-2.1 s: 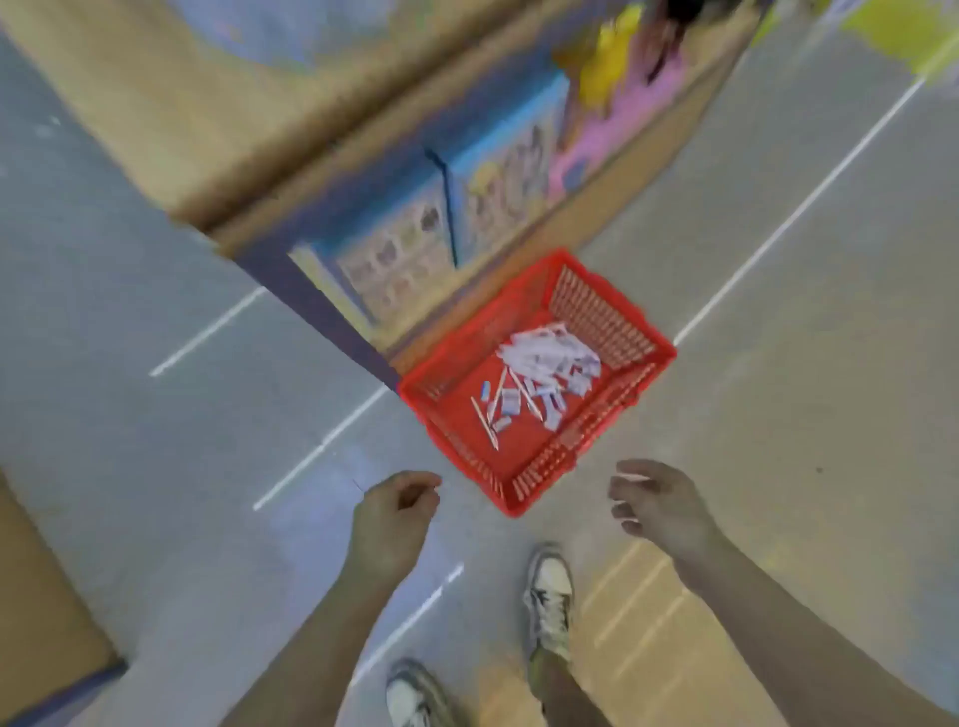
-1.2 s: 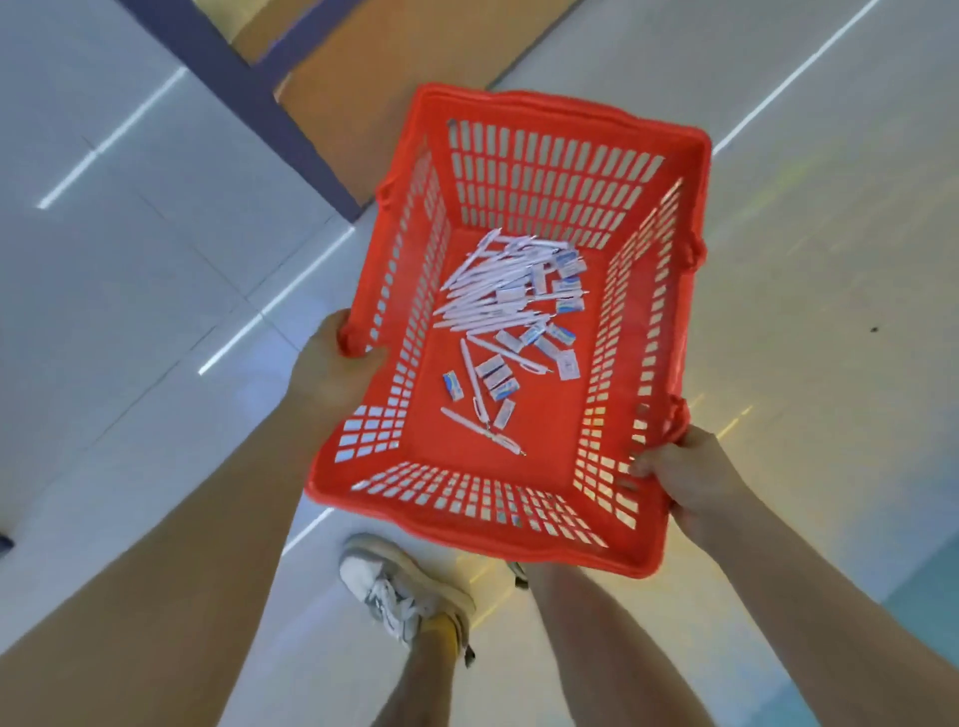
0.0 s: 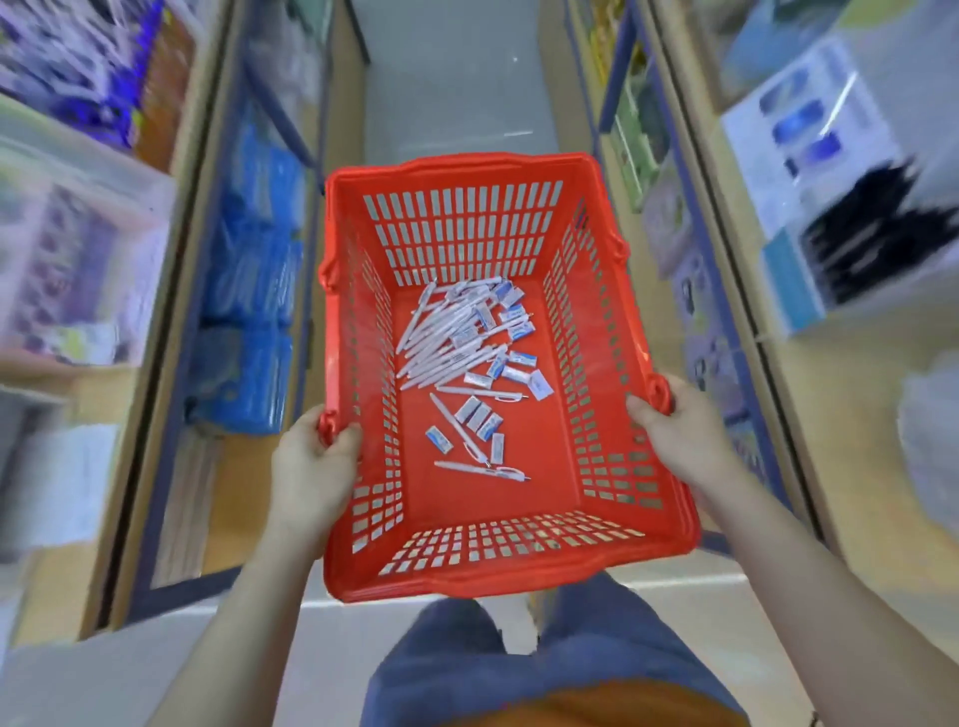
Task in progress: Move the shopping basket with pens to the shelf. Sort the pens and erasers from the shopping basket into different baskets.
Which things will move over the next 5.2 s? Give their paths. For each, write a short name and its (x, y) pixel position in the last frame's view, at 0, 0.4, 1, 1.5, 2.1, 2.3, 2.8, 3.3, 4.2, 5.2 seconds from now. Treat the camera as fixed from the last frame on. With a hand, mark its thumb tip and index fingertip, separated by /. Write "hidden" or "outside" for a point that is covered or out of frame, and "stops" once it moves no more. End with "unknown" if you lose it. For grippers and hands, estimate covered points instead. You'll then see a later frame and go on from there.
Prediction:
red shopping basket: (491, 382) (461, 156) outside outside outside outside outside outside outside (585, 11)
left hand: (354, 423)/(359, 430) (329, 98)/(330, 123) outside outside outside outside outside outside outside outside
right hand: (626, 400)/(624, 386) (576, 105)/(575, 124) outside outside outside outside outside outside outside outside

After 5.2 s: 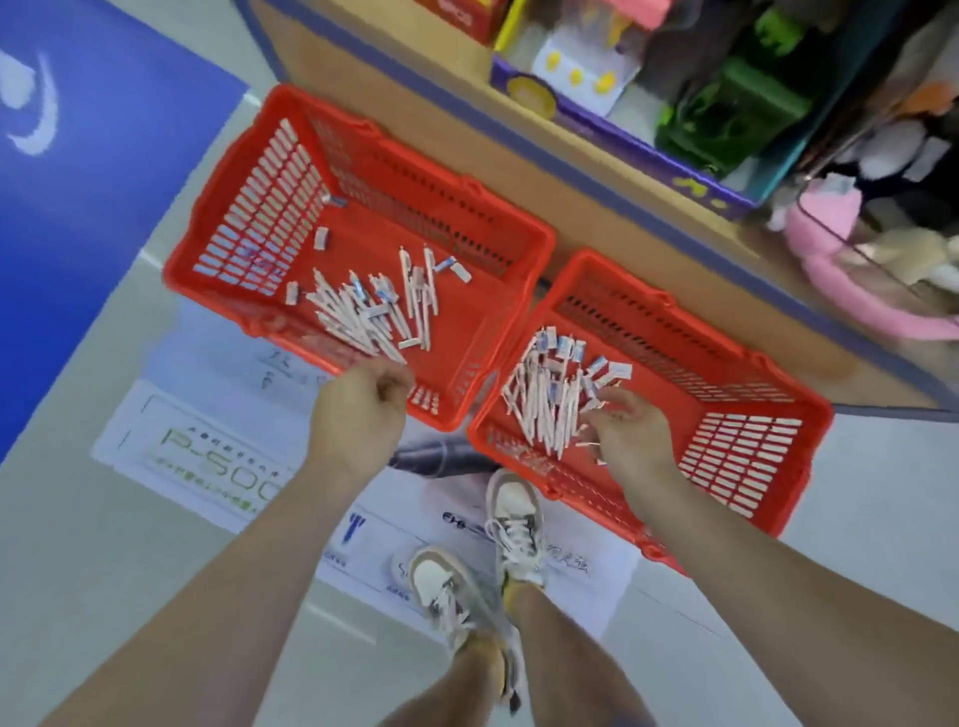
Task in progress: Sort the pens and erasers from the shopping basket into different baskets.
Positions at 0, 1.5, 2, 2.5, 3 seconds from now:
bunch of white pens: hidden (574, 347) (475, 314) (367, 280) hidden
bunch of white pens: hidden (593, 402) (515, 348) (418, 280) hidden
left hand: (389, 389)/(412, 382) (564, 373)/(563, 364) unknown

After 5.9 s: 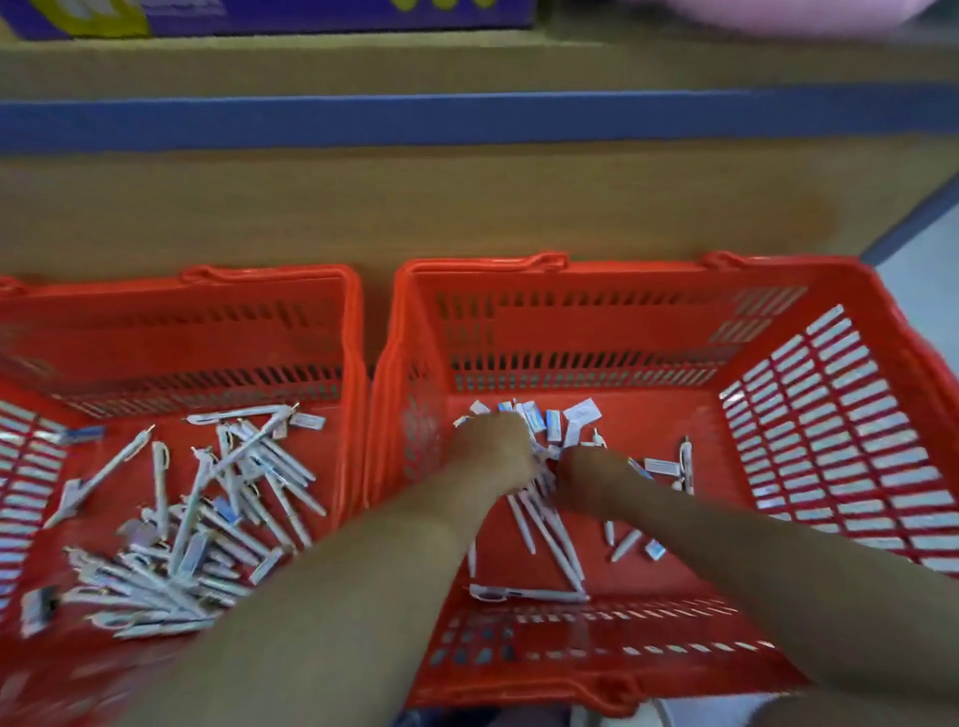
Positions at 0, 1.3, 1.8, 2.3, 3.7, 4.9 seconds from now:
bunch of white pens: (554, 502) (609, 322) (399, 391) (178, 464) hidden hidden
bunch of white pens: hidden hidden hidden hidden (531, 469) (213, 323)
white pen: hidden (643, 469) (643, 469) (643, 469) (648, 445) (452, 295)
right hand: (549, 494)/(563, 480) (590, 338)/(565, 329) unknown

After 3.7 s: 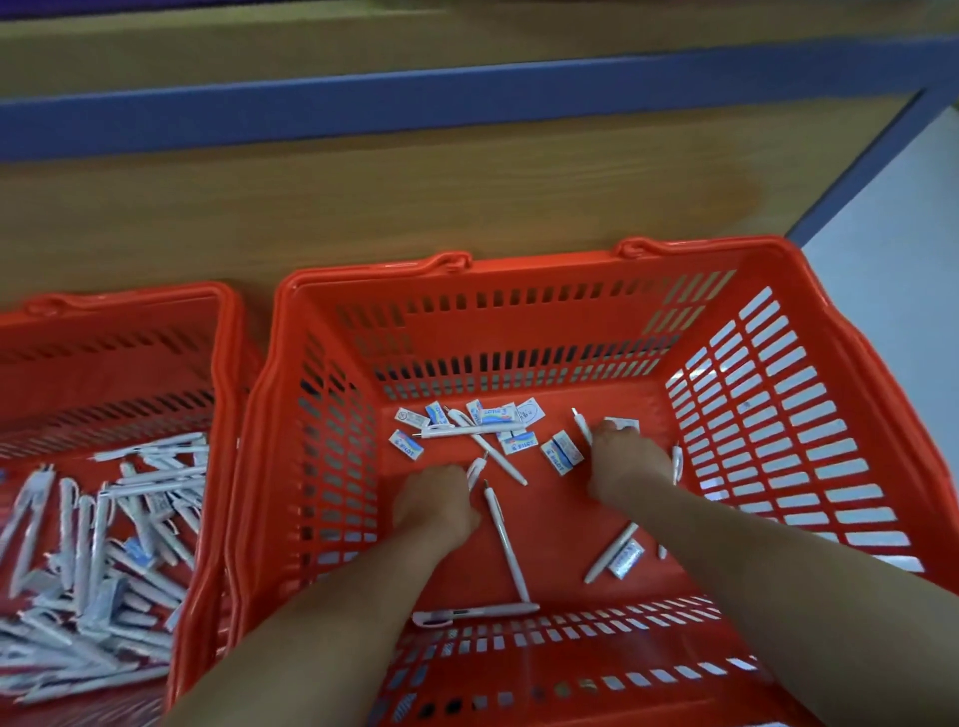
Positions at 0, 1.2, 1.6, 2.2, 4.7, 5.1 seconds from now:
bunch of white pens: (470, 480) outside outside hidden hidden hidden
white pen: (593, 444) (317, 314) (156, 450) hidden hidden hidden
bunch of white pens: hidden hidden hidden (354, 625) outside hidden
white pen: (670, 502) (670, 502) (670, 502) (670, 502) (88, 462) (49, 570)
left hand: (469, 502)/(455, 484) (39, 383)/(44, 405) outside (237, 387)/(297, 397) outside (13, 388)/(85, 382)
right hand: (606, 463)/(607, 437) (349, 329)/(313, 347) (176, 456)/(171, 449) (530, 402)/(509, 413) (144, 468)/(108, 427) (269, 365)/(212, 364)

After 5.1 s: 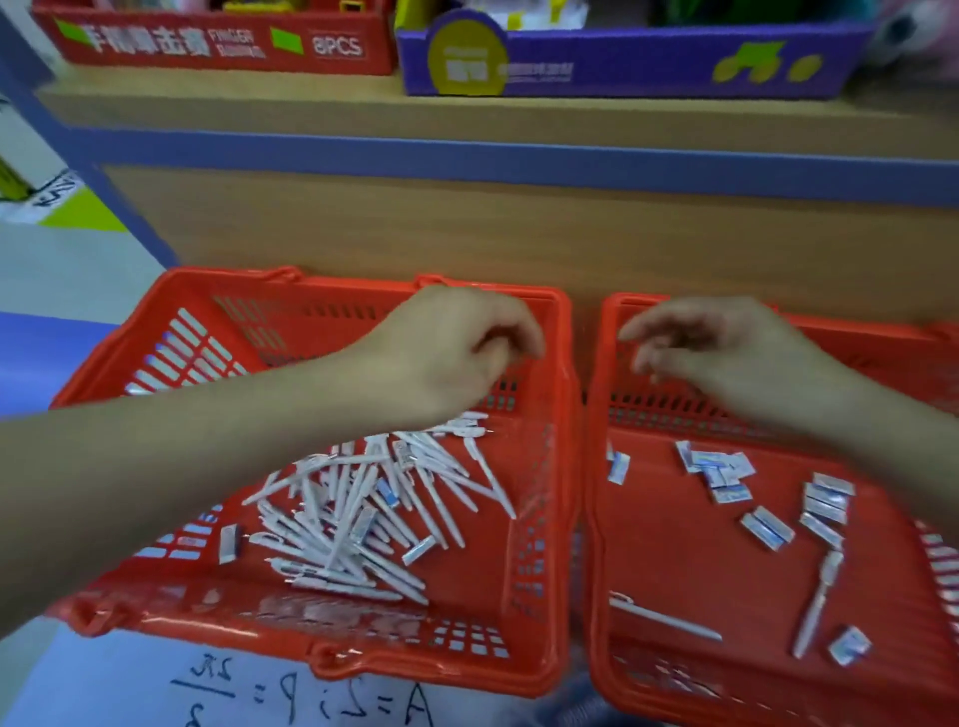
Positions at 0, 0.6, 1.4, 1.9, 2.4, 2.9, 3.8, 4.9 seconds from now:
white pen: (665, 618) (665, 618) (751, 447) (513, 446) (332, 445) (332, 445) hidden hidden
white pen: (817, 603) (795, 614) (844, 483) hidden hidden hidden hidden hidden
handful of small erasers: hidden hidden hidden hidden hidden hidden (270, 409) (321, 406)
handful of small erasers: hidden hidden hidden hidden hidden (393, 493) hidden (385, 446)
left hand: (498, 337)/(540, 344) (678, 600)/(674, 571) (752, 436)/(733, 455) unknown
right hand: (647, 362)/(618, 351) (825, 566)/(820, 578) (833, 469)/(819, 447) unknown

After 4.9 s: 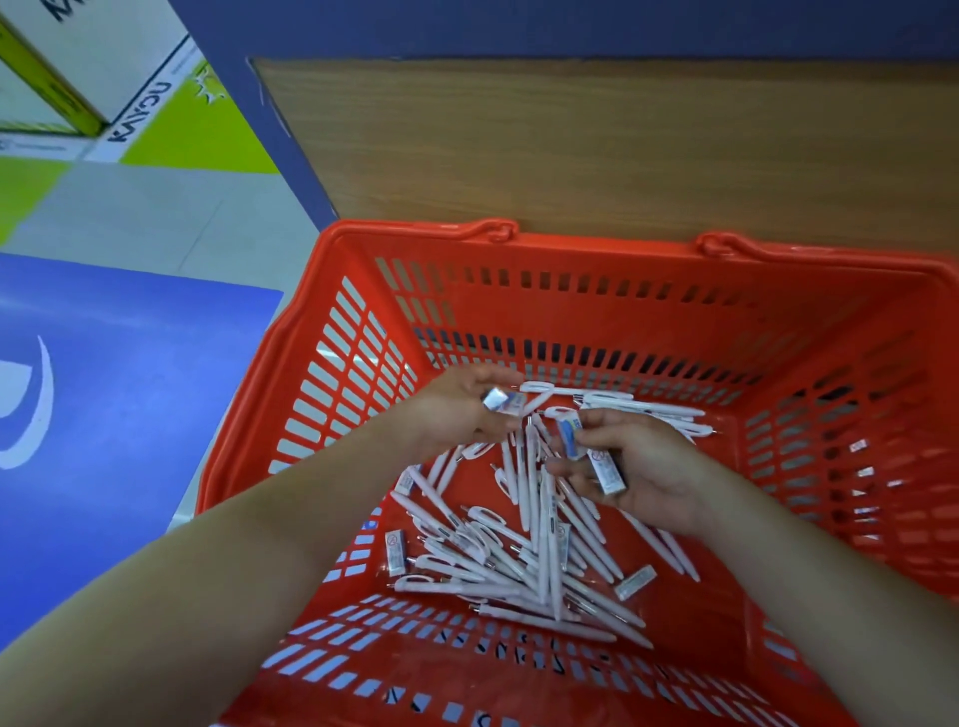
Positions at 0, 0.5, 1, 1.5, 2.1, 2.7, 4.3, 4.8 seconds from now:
handful of small erasers: (503, 400) (946, 350) outside hidden hidden hidden hidden hidden
handful of small erasers: (589, 454) outside outside hidden hidden hidden hidden hidden
handful of small erasers: hidden hidden hidden hidden hidden (617, 433) outside outside
left hand: (516, 425)/(526, 383) outside outside (637, 415)/(656, 404) (590, 403)/(599, 378) (493, 427)/(481, 420) outside outside
right hand: (571, 442)/(556, 427) outside outside (745, 407)/(702, 385) (627, 425)/(655, 413) (595, 448)/(619, 443) outside outside

